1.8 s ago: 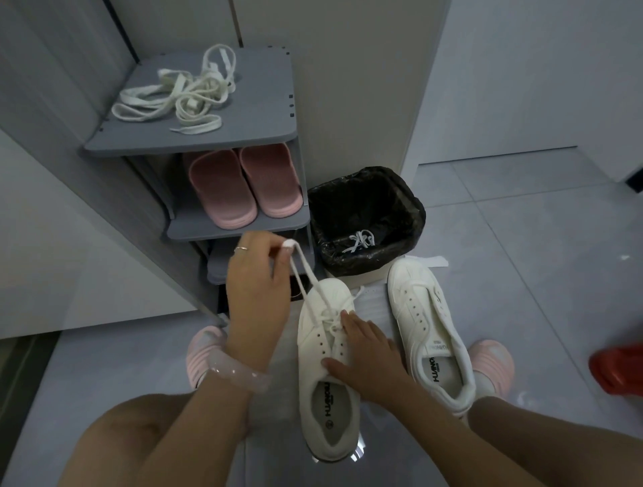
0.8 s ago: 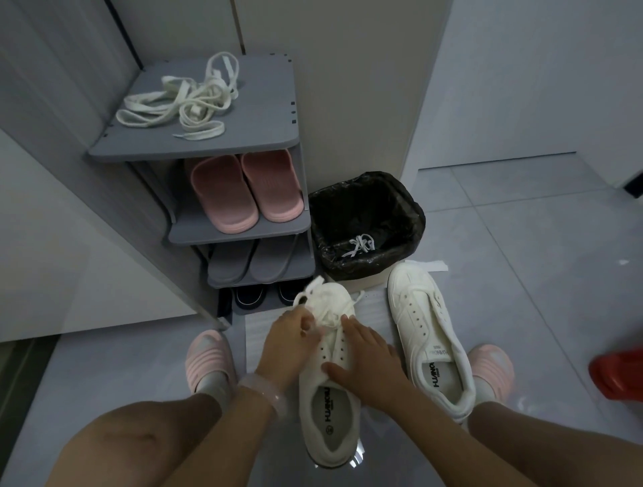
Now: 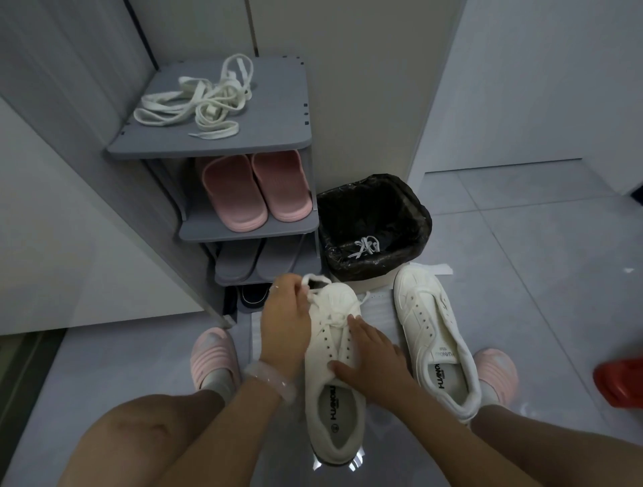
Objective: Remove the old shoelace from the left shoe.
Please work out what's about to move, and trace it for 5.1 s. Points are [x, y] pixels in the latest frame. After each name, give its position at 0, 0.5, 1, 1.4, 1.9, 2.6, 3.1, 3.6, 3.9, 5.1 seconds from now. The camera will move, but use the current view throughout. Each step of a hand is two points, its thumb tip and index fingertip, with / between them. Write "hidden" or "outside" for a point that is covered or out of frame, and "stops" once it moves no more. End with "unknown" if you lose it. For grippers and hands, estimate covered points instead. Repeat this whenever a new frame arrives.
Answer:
old white shoelace: [323, 299] [332, 314] [334, 320] [337, 314] [343, 318] [355, 313] [347, 325] [385, 297] [358, 316] [369, 325]
left hand: [302, 284]/[304, 289] [338, 351]/[345, 322] [342, 367]/[350, 339] [347, 370]/[350, 343] [348, 350]/[349, 332] [356, 371]/[357, 333] stops
right hand: [327, 361]/[349, 309] [356, 310]/[346, 305] [337, 327]/[340, 324] [344, 305]/[339, 314] [365, 290]/[363, 295] [390, 282]/[379, 284] [367, 311]/[366, 304] [430, 238]/[427, 241] [376, 306]/[368, 282] [383, 279]/[399, 301]

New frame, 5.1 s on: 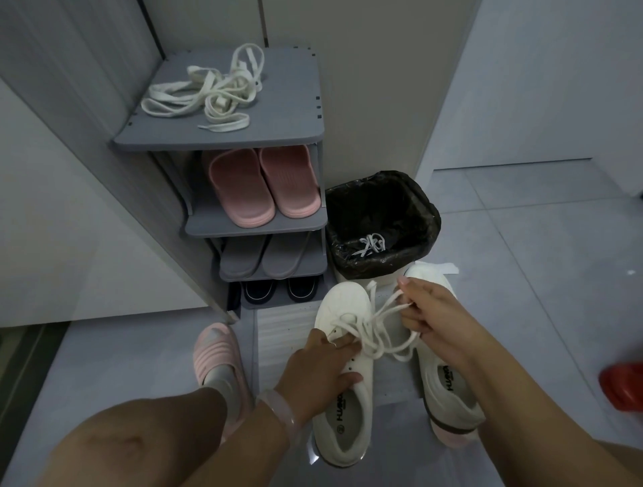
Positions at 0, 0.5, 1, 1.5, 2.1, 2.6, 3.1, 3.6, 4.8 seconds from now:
old white shoelace: [380, 326] [397, 314] [348, 323] [349, 319] [345, 321] [344, 316] [343, 316] [331, 321] [320, 307]
left hand: [362, 371]/[366, 336] [363, 365]/[366, 334] [335, 321]/[341, 301] [315, 307]/[323, 306] [317, 318]/[324, 320] [317, 317]/[326, 319] [319, 318]/[330, 318] [319, 308]/[321, 314] [309, 277]/[306, 297]
right hand: [394, 280]/[411, 302] [412, 250]/[409, 276] [363, 317]/[362, 307] [330, 355]/[327, 327] [331, 362]/[334, 328] [330, 361]/[334, 331] [331, 360]/[334, 330] stops

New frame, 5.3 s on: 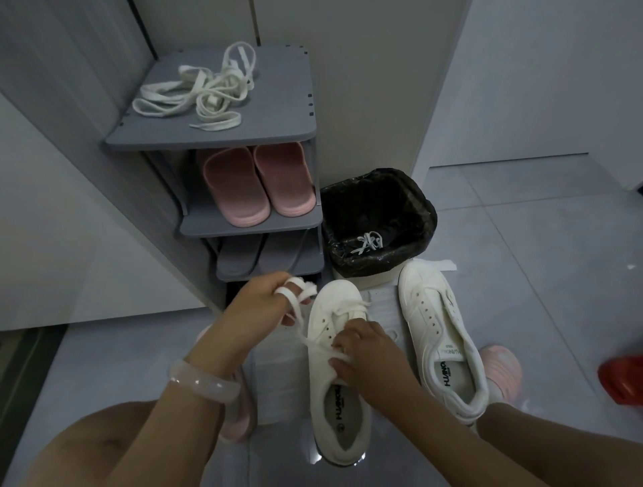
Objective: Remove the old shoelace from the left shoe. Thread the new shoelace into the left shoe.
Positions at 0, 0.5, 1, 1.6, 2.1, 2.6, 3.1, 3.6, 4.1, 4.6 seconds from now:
white canvas sneaker: [339, 373] [340, 372] [338, 368] [338, 368] [335, 374] [319, 372] [302, 351] stops
old white shoelace: [303, 306] [319, 321] [328, 295] [370, 259] [360, 242] stops
new white shoelace: [211, 100] [211, 100] [211, 100] [211, 100] [211, 100] [211, 100] [216, 100] [212, 199] [274, 225] [246, 282]
left hand: [299, 276]/[311, 292] [320, 306]/[322, 309] [332, 298]/[342, 287] [321, 272]/[327, 254] [337, 357]/[323, 318] [301, 358]/[299, 337] [284, 301]/[292, 289] [217, 245]/[249, 242] [279, 296]/[295, 304] [228, 234]/[253, 219]
right hand: [329, 348]/[331, 335] [355, 324]/[357, 288] [335, 293]/[338, 255] [366, 253]/[358, 248] [439, 311]/[439, 296] [392, 266]/[392, 246] [209, 140]/[209, 124] [262, 397]/[255, 399] [273, 256]/[260, 280] [326, 413]/[312, 429]

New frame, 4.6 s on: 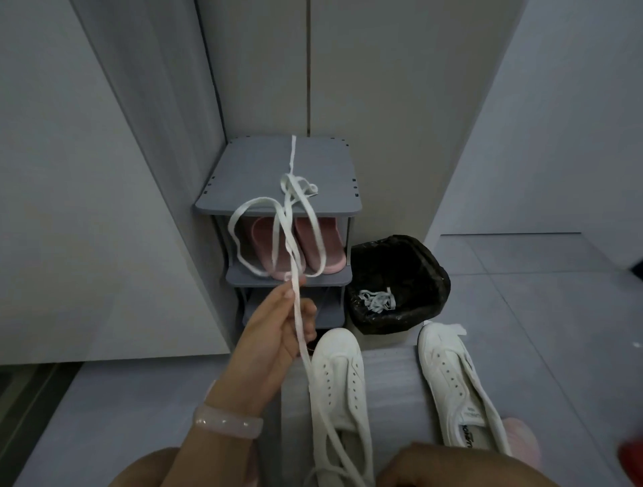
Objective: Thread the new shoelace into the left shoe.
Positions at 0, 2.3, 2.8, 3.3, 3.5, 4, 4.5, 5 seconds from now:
new white shoelace: [300, 331] [321, 309] [324, 301] [357, 420] [342, 404] [321, 348] [333, 362] [379, 336]
new white shoelace: [286, 206] [319, 185] [296, 172] [284, 156] [294, 156] stops
left hand: [292, 288]/[313, 278] [293, 382]/[301, 388] [338, 342]/[342, 360] [347, 387]/[342, 400] [334, 341]/[349, 359] [279, 290]/[284, 260] [334, 315]/[342, 286] [388, 398]/[393, 396]
right hand: [375, 459]/[360, 475] [309, 153]/[299, 148] [286, 158]/[289, 163] [303, 137]/[294, 133] [284, 216]/[270, 223] [400, 372]/[390, 384] [357, 421]/[361, 407] [396, 300]/[389, 308]

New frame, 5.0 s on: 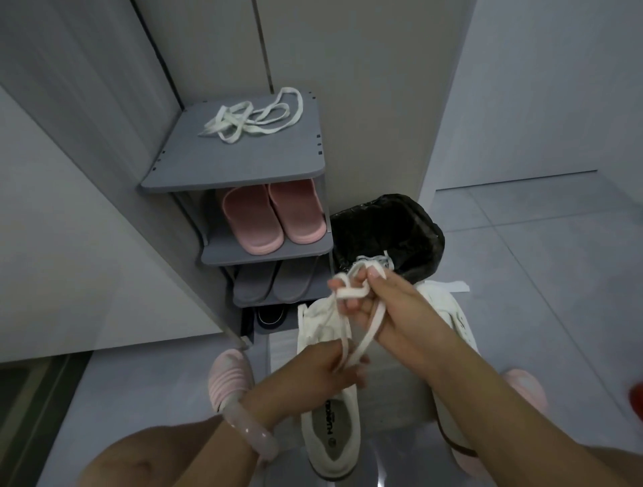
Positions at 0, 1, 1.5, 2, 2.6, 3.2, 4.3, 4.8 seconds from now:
new white shoelace: [354, 304] [287, 319] [322, 362] [350, 335] [313, 327] [331, 330] [332, 342] [338, 343]
left hand: [366, 368]/[371, 365] [241, 283]/[259, 279] [297, 356]/[307, 370] [333, 327]/[340, 338] [319, 309]/[326, 318] [326, 338]/[330, 342] [338, 346]/[343, 357] [335, 342]/[334, 346]
right hand: [366, 264]/[355, 275] [377, 289]/[359, 291] [356, 360]/[346, 370] [368, 289]/[340, 294] [318, 338]/[311, 344] [358, 330]/[360, 328] [348, 339]/[351, 348] [344, 363]/[355, 351]

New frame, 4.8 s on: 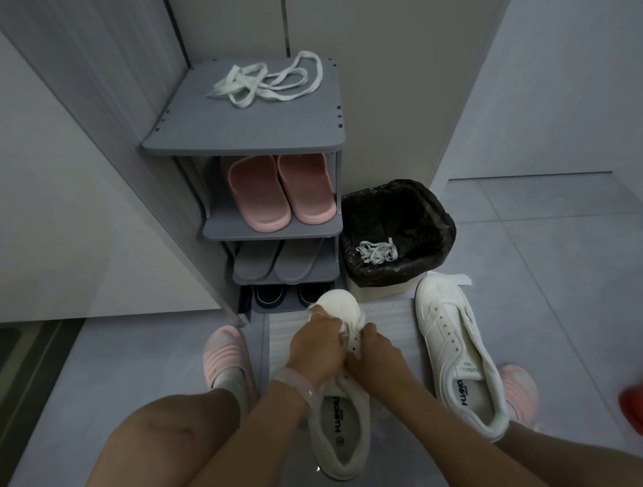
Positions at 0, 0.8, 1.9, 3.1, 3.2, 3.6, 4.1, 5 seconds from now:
new white shoelace: [342, 328] [322, 320] [317, 325] [315, 324] [314, 315] [329, 323] [319, 329] [338, 322]
left hand: [339, 327]/[337, 331] [309, 318]/[318, 328] [309, 322]/[316, 328] [312, 329]/[314, 337] [313, 327]/[320, 336] [335, 339]/[322, 315] [324, 337]/[317, 326] [328, 309]/[336, 317]
right hand: [346, 349]/[358, 338] [340, 320]/[339, 333] [339, 334]/[327, 318] [339, 341]/[330, 324] [339, 340]/[330, 324] [343, 343]/[326, 331] [330, 331]/[330, 324] [344, 322]/[355, 334]

